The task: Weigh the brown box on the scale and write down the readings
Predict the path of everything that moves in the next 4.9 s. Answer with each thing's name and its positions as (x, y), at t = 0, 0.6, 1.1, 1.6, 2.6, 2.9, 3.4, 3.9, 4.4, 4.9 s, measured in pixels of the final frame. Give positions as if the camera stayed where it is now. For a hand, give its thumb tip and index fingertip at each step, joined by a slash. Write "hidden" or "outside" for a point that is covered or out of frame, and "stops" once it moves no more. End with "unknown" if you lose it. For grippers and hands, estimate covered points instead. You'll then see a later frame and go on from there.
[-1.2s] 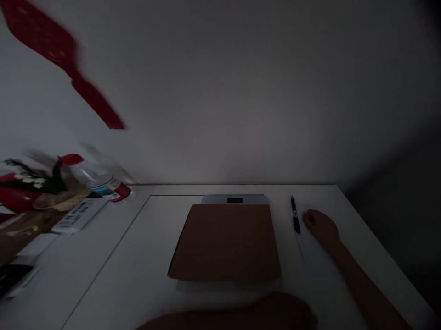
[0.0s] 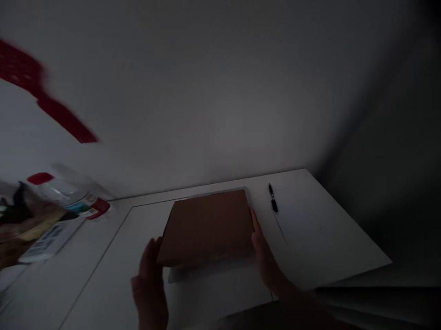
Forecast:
brown cardboard box: (208, 229) (159, 250) (93, 278) (132, 250) stops
black pen: (273, 198) (273, 198) (273, 198) (271, 198) (293, 183) (286, 184) (287, 184) (290, 184) (271, 202) (267, 204)

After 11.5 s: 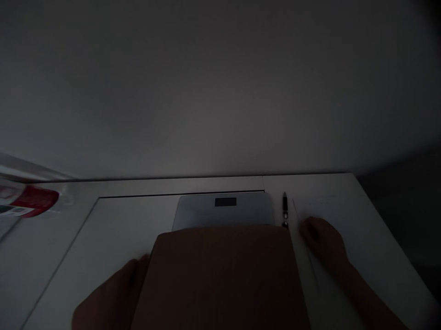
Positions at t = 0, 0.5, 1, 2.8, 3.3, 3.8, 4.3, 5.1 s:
brown cardboard box: (222, 280) (222, 280) (222, 280) (215, 290) (168, 304) (117, 318) outside outside
black pen: (285, 212) (285, 212) (285, 212) (285, 212) (285, 212) (285, 212) (285, 212) (333, 207)
right hand: (301, 225)/(307, 235) (302, 223)/(308, 234) (302, 223)/(308, 233) outside/(298, 269) unknown

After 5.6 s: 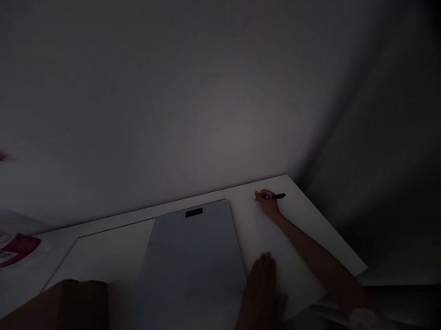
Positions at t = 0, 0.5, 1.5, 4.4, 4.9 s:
brown cardboard box: (62, 309) (62, 309) (62, 309) outside (139, 276)
black pen: (271, 197) (268, 195) (271, 194) (249, 216) (249, 216)
left hand: (283, 296)/(275, 262) (275, 292)/(275, 262) (276, 290)/(276, 262) unknown
right hand: (256, 191)/(259, 199) (253, 192)/(258, 199) (256, 190)/(257, 190) unknown

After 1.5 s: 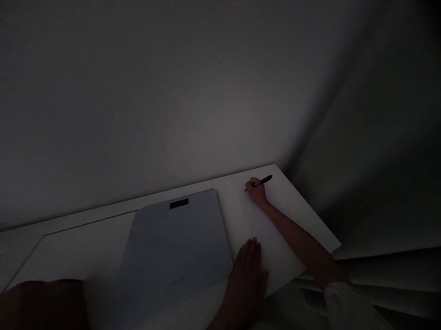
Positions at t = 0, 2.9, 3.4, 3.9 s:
brown cardboard box: (43, 307) outside (117, 271) (168, 251)
black pen: (258, 183) (235, 205) stops

